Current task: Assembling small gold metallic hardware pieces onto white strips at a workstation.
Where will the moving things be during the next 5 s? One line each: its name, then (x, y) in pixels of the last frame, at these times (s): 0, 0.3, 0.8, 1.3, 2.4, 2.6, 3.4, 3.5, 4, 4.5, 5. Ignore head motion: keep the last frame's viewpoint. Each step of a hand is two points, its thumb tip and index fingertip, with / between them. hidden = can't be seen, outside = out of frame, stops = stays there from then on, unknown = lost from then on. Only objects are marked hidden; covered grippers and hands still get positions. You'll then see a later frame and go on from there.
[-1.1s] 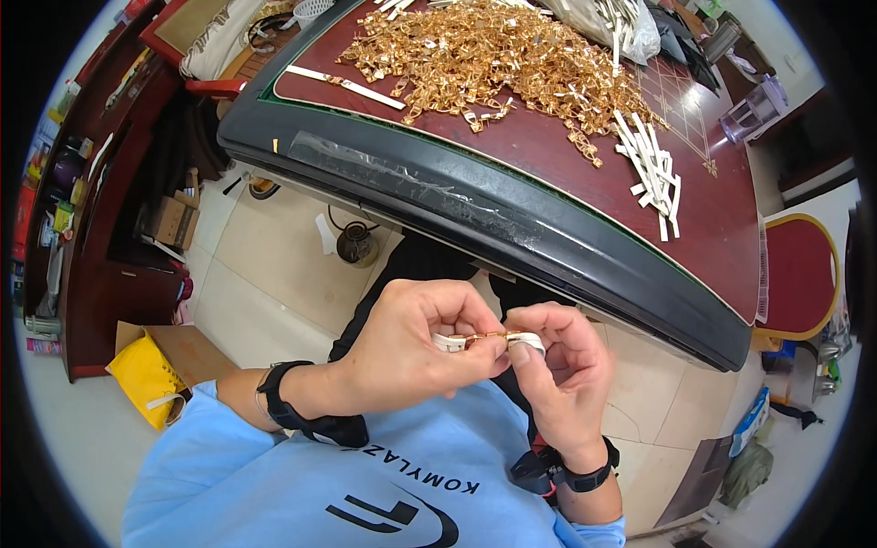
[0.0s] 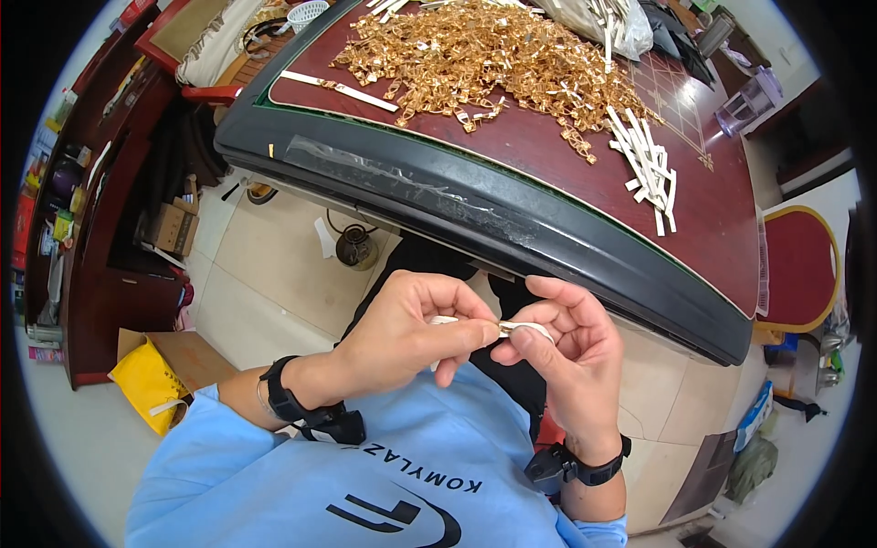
white strap with gold buckle: (499, 327) (496, 328) (498, 321) (496, 308) (478, 242) (461, 232) (447, 253) (446, 254) (465, 276) (473, 281) (478, 290)
left hand: (486, 333)/(489, 334) (485, 325)/(489, 333) (488, 320)/(492, 327) (484, 298)/(488, 314) (445, 243)/(463, 258) (423, 232)/(440, 244) (394, 231)/(430, 228) (394, 231)/(431, 231) (421, 255)/(446, 252) (435, 272)/(456, 264) (441, 285)/(461, 281)
right hand: (527, 330)/(533, 279) (517, 333)/(532, 279) (517, 326)/(542, 263) (513, 305)/(539, 239) (516, 234)/(523, 200) (511, 224)/(517, 192) (487, 270)/(506, 224) (486, 279)/(503, 235) (459, 287)/(464, 262) (469, 293)/(469, 277) (473, 301)/(476, 284)

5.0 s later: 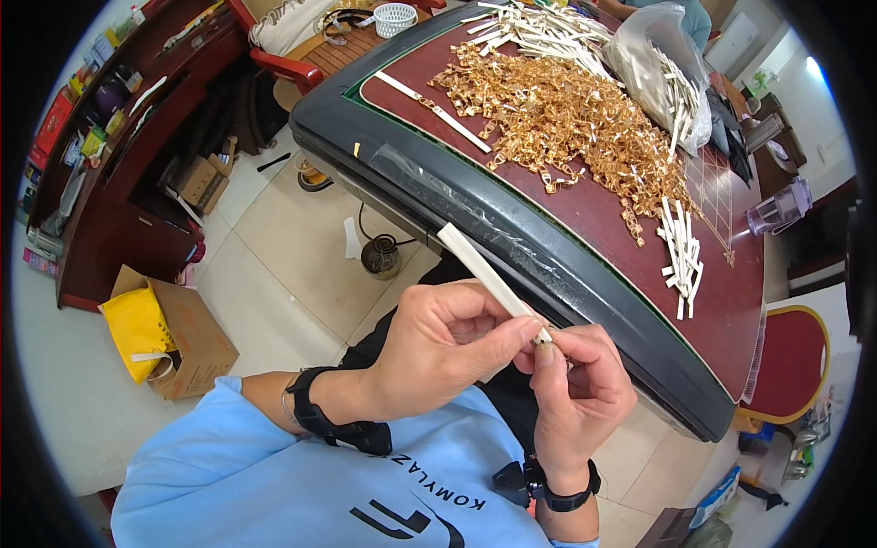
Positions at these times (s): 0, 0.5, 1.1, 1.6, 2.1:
right hand: (536, 347)/(544, 334) (538, 348)/(552, 339) (541, 343)/(550, 335) (540, 336)/(551, 340) (549, 340)/(566, 333)

